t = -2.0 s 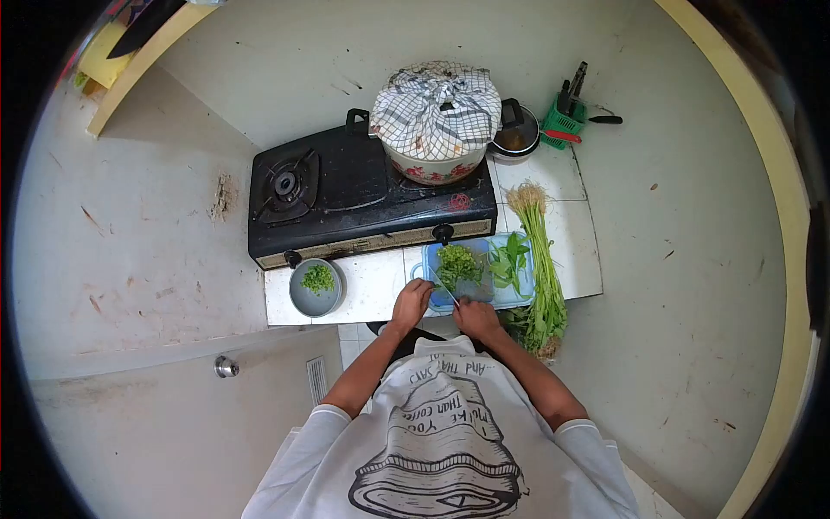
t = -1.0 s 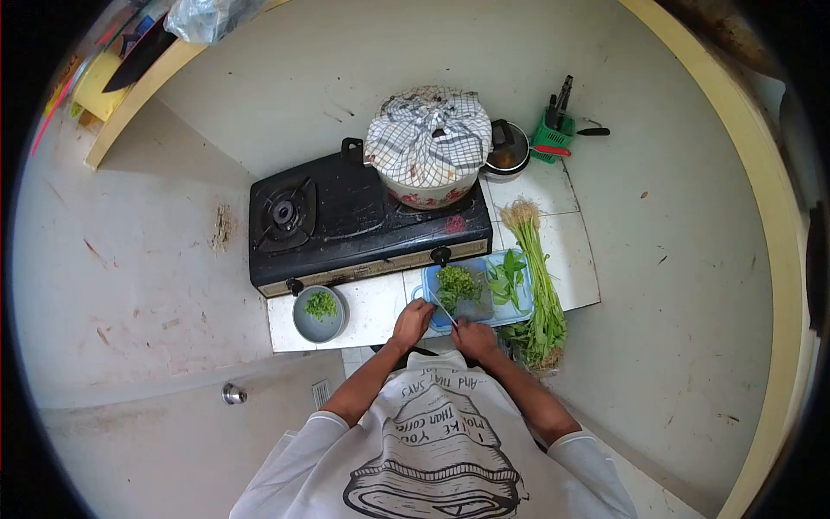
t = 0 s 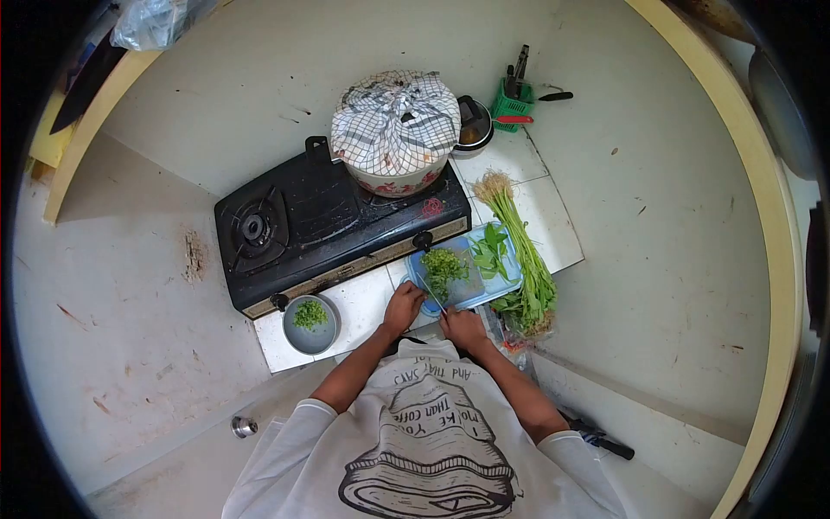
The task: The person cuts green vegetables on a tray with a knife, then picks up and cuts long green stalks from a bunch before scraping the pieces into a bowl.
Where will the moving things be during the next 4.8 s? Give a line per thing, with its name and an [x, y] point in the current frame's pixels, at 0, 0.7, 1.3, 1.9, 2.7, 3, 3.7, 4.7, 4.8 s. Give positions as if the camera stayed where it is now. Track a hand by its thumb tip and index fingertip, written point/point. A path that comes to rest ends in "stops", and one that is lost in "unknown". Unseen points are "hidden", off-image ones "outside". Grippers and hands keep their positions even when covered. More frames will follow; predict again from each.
right hand: [441, 317]/[452, 317] [451, 323]/[462, 317] [459, 310]/[469, 304] [448, 310]/[459, 307] [436, 317]/[447, 315] stops

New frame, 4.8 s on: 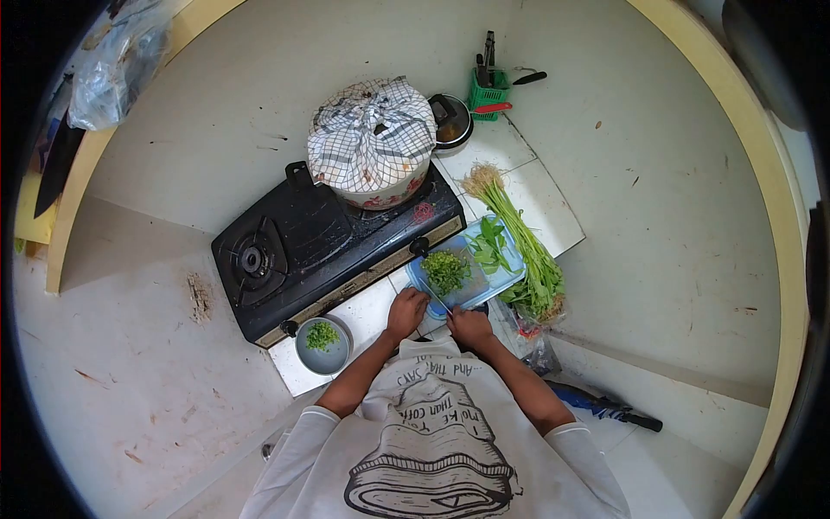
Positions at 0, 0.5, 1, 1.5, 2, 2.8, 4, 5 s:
kitchen knife with dark red handle: [442, 304] [440, 307] [446, 303] [443, 305] [445, 304] [444, 303] [441, 300] [486, 285]
left hand: [425, 304]/[427, 299] [427, 303]/[427, 298] [426, 301]/[426, 299] [426, 302]/[428, 299] [427, 303]/[427, 297] [429, 300]/[424, 293] [418, 316]/[417, 307] [446, 281]/[441, 267]
right hand: [447, 318]/[458, 316] [446, 321]/[458, 318] [451, 317]/[462, 313] [451, 322]/[462, 316] [450, 317]/[461, 312] [451, 320]/[462, 315] [449, 314]/[460, 311] [500, 302]/[508, 296]

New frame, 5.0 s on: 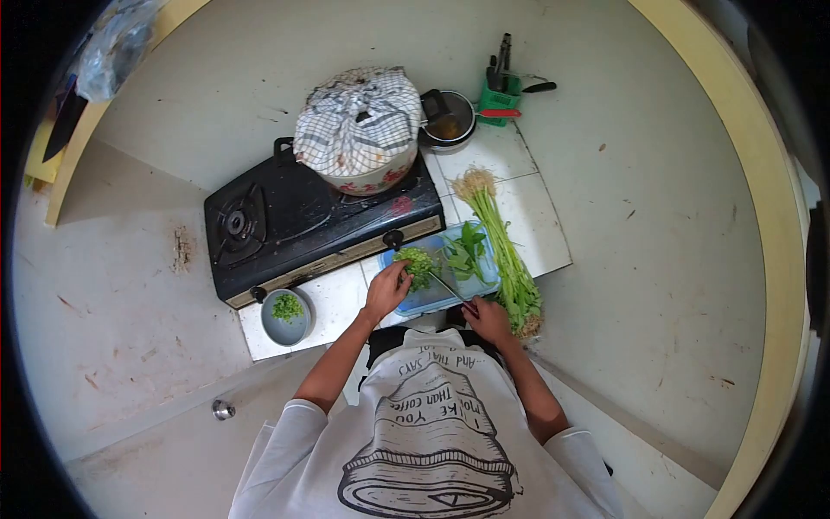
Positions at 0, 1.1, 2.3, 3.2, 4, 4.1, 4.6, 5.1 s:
kitchen knife with dark red handle: [453, 291] [496, 295] [496, 274] [472, 235] [467, 230] [467, 230] [443, 234] [434, 239]
leafy green herb stalk: hidden [465, 249] [463, 249] [457, 246] [454, 247] [451, 248] [425, 269] [396, 274]
left hand: [411, 279]/[409, 263] [447, 238]/[450, 239] [449, 246]/[449, 247] [443, 249]/[446, 246] [450, 247]/[451, 230] [445, 243]/[441, 225] [420, 251]/[417, 240] [387, 262]/[396, 262]
right hand: [463, 311]/[474, 306] [488, 312]/[490, 318] [490, 288]/[493, 295] [470, 254]/[475, 250] [463, 254]/[470, 253] [458, 256]/[465, 256] [430, 266]/[442, 269] [420, 267]/[423, 268]

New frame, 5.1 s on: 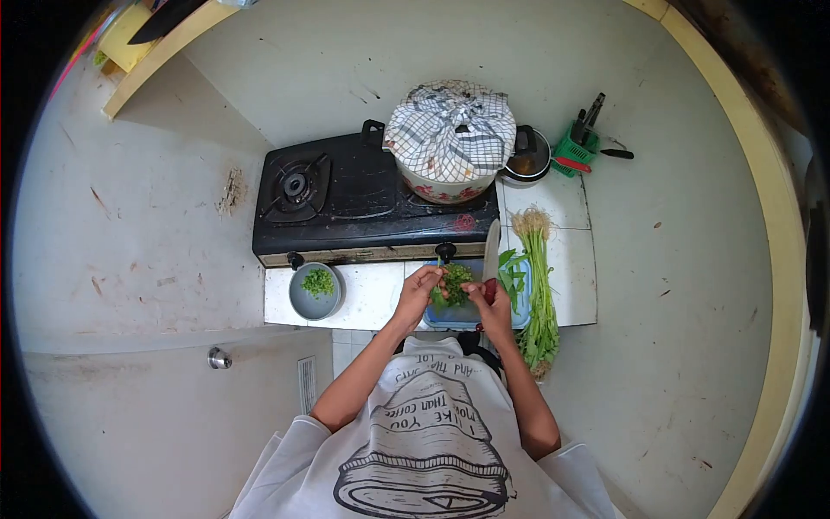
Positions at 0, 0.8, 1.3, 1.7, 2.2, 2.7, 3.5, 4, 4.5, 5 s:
kitchen knife with dark red handle: [490, 263] [461, 298] [452, 312] [448, 321] [449, 317] [441, 310] stops
leafy green herb stalk: [446, 285] [421, 303] [432, 300] [430, 301] [429, 301] [428, 298] stops
left hand: [442, 271]/[450, 274] [417, 305]/[420, 305] [426, 300]/[426, 297] stops
right hand: [471, 285]/[471, 287] [457, 311]/[467, 317] [454, 332]/[465, 332] [450, 338]/[462, 337] [447, 333]/[459, 334] [442, 324]/[454, 324] [442, 327]/[454, 328] stops

